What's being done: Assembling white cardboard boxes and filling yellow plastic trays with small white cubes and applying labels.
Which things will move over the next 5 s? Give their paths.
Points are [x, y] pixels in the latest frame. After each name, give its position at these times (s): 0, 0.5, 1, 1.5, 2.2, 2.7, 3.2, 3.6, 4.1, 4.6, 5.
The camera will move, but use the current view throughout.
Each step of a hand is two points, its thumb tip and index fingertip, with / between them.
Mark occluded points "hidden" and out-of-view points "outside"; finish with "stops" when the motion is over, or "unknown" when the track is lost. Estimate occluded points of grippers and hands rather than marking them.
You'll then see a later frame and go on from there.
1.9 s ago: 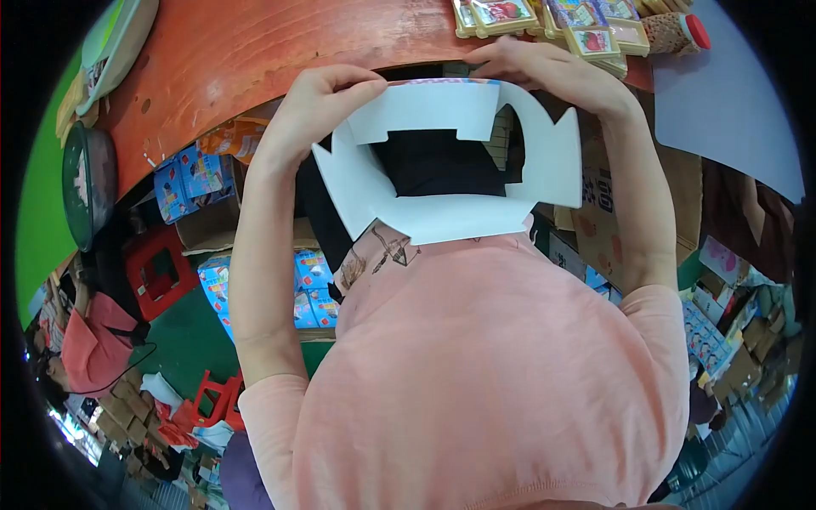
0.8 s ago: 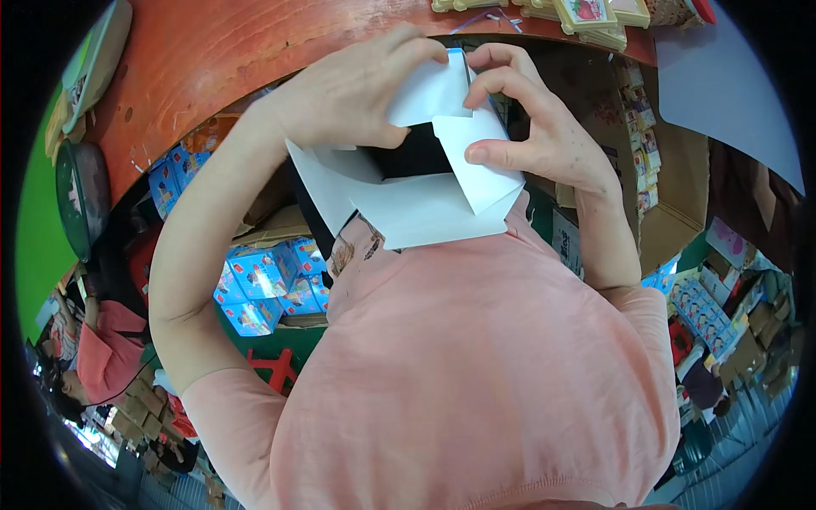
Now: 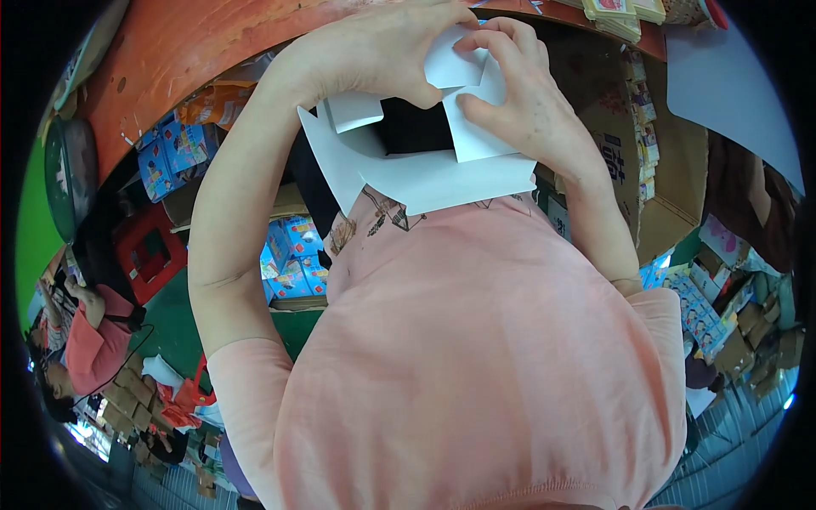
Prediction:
white and blue cardboard box: [414, 121] [417, 109] [425, 120] [417, 117] [425, 111] [422, 112] [422, 102] [430, 106] [435, 119] stops
left hand: [439, 95]/[474, 30] [319, 138]/[323, 99] [403, 165]/[387, 139] [390, 173]/[378, 146] [398, 137]/[390, 127] [393, 130]/[401, 96] [393, 91]/[378, 42] [399, 96]/[391, 53] [419, 104]/[412, 59] [401, 117]/[394, 67] [395, 104]/[393, 61]
right hand: [473, 100]/[464, 50] [458, 77]/[464, 38] [429, 76]/[447, 30] [436, 87]/[437, 47] [469, 96]/[460, 19] [476, 98]/[467, 30] [523, 61]/[532, 25] [497, 133]/[497, 89] [501, 149]/[477, 122] [509, 159]/[487, 139] [478, 133]/[488, 115]

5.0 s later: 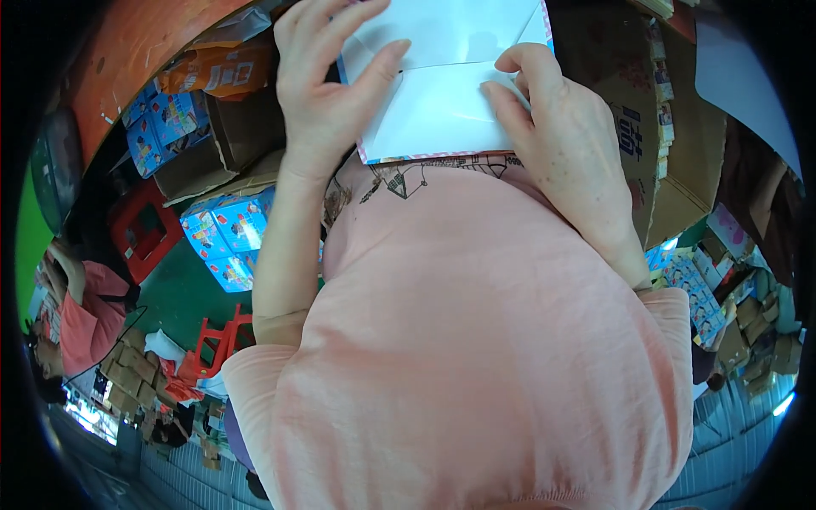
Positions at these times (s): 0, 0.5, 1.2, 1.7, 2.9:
white and blue cardboard box: [446, 74] [445, 78] [440, 60] [423, 54] hidden
left hand: [396, 52]/[395, 3] [368, 33]/[379, 7] [394, 60]/outside [400, 63]/[295, 24] [174, 47]/[123, 61]
right hand: [494, 89]/[506, 69] [492, 104]/[520, 104] [486, 87]/[541, 25] [474, 84]/[519, 15] outside

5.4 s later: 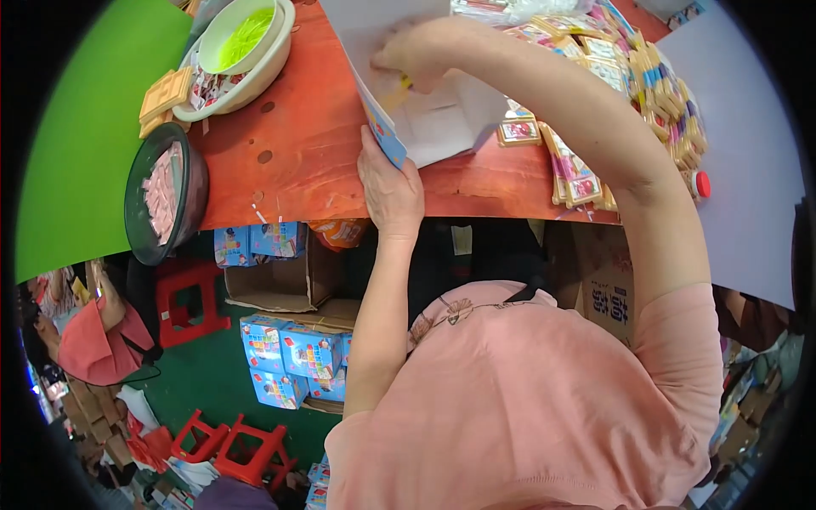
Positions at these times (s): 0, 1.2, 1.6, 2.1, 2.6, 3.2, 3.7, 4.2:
candy tray stack, yellow label on top: [398, 89] [425, 102] stops
candy tray stack, pink label on top: [571, 168] [571, 168] [568, 153] [449, 46] [403, 90] [409, 82] stops
yellow candy tray with blue label: hidden hidden hidden [563, 163] [563, 163] [563, 163] [557, 157] [520, 101]
left hand: [401, 152]/[359, 130] [405, 144]/[356, 128] [409, 142]/[361, 124] [401, 154]/[358, 133] [406, 160]/[372, 130] [404, 148]/[365, 126] [384, 155]/[350, 134] [386, 156]/[351, 134]
right hand: [426, 92]/[381, 69] [556, 154]/[581, 129] [552, 163]/[584, 125] [477, 61]/[451, 17] [420, 85]/[391, 71] [547, 113]/[563, 97] [540, 174]/[568, 151] [501, 121]/[535, 95]

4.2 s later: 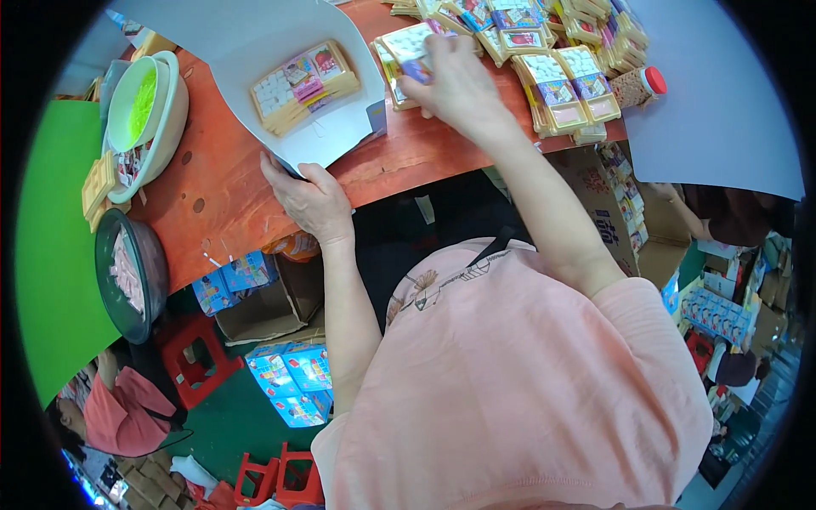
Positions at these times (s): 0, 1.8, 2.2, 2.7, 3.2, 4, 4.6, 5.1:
yellow candy tray with blue label: [418, 55] [280, 88] [294, 69] [294, 69] [294, 69] hidden hidden hidden
yellow candy tray with yellow label: [395, 76] [288, 102] [300, 82] [300, 82] [300, 82] hidden hidden hidden
candy tray stack, purple label on top: [588, 84] [588, 84] [588, 84] [578, 67] [571, 82] [280, 64] [285, 71] [287, 62]
right hand: [408, 83]/[435, 43] [298, 88]/[277, 74] [553, 64]/[569, 43] [568, 85]/[586, 60] [539, 103]/[564, 68] [314, 66]/[267, 48] [306, 88]/[269, 62] [465, 19]/outside

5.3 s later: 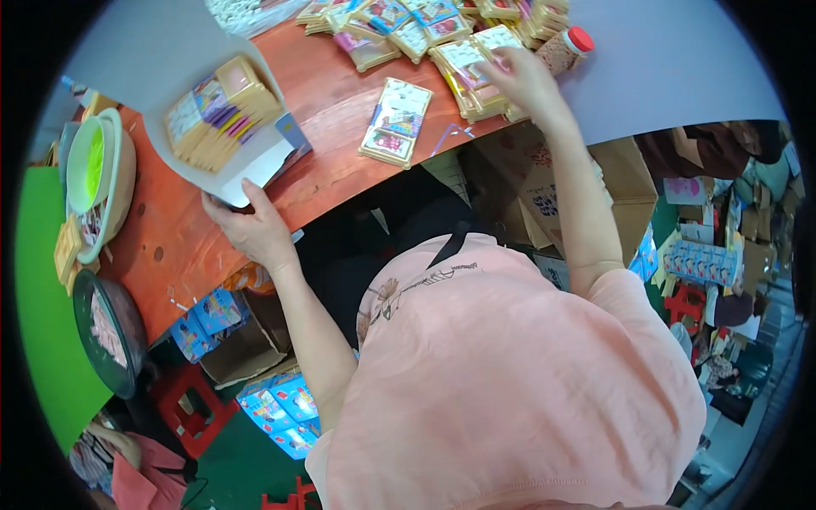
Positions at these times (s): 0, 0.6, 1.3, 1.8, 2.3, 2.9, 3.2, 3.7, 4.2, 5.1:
white and blue cardboard box: [229, 127] [228, 126] [227, 130] [227, 130] [227, 130] [227, 130] [228, 122] [228, 124] [212, 133] [223, 127]
yellow candy tray with purple label: [396, 121] [396, 121] [395, 115] [370, 129] [371, 140] [374, 41] [201, 96] [208, 109] hidden hidden
candy tray stack, pink label on top: [506, 54] [505, 54] [497, 55] [487, 56] [380, 128] [380, 23] [194, 80] [197, 95] [198, 104] [196, 89]
left hand: [246, 179]/[206, 188] [248, 183]/[203, 196] [415, 141]/[377, 109] [378, 130]/[320, 120] [355, 137]/[350, 128] [334, 190]/[294, 180] [231, 169]/[185, 186] [215, 180]/[197, 170] [180, 154]/[149, 155] [177, 117]/[169, 99]
right hand: [472, 66]/[490, 50] [495, 74]/[521, 46] [489, 76]/[513, 50] [474, 83]/[502, 56] [385, 159]/[395, 111] [406, 67]/[387, 5] [221, 73]/[200, 61] [238, 94]/[184, 89] [228, 100]/[186, 91] [447, 73]/[450, 46]

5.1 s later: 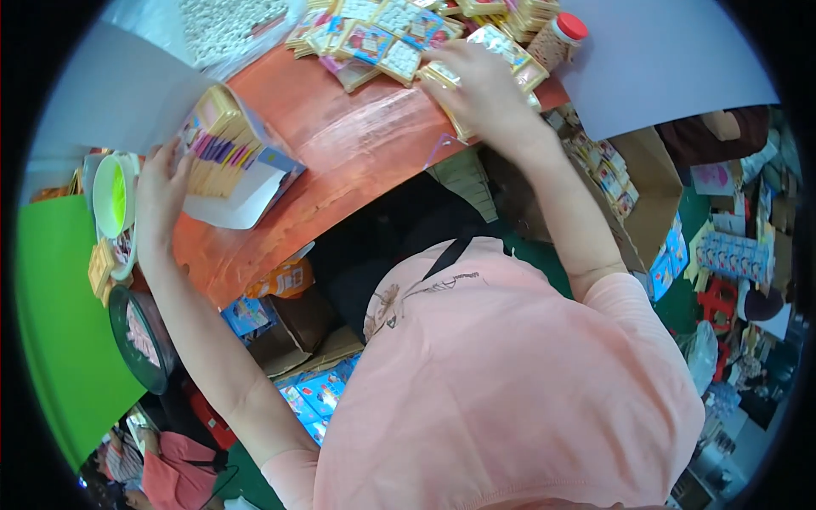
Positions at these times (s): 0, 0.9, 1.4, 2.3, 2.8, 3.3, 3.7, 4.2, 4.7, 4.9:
yellow candy tray with pink label: [449, 82] [441, 92] [434, 100] [382, 126] [382, 118] stops
yellow candy tray with yellow label: hidden [428, 109] [411, 120] [350, 171] [355, 165] [358, 163] [360, 154] stops
left hand: [185, 156]/[177, 139] [426, 113]/[435, 123] [405, 120]/[414, 126] [330, 180]/[341, 179] [352, 179]/[348, 170] [354, 179]/[348, 174] [365, 173]/[356, 171] [370, 170]/[364, 185] [371, 176]/[374, 181] [371, 191]/[367, 188]
right hand: [427, 88]/[427, 58] [444, 123]/[461, 87] [444, 131]/[454, 93] [385, 156]/[400, 111] [607, 364]/[549, 402] [642, 376]/[601, 425] [591, 349]/[519, 380] [391, 199]/[377, 191] [351, 134]/[342, 130] [230, 109]/[209, 92]

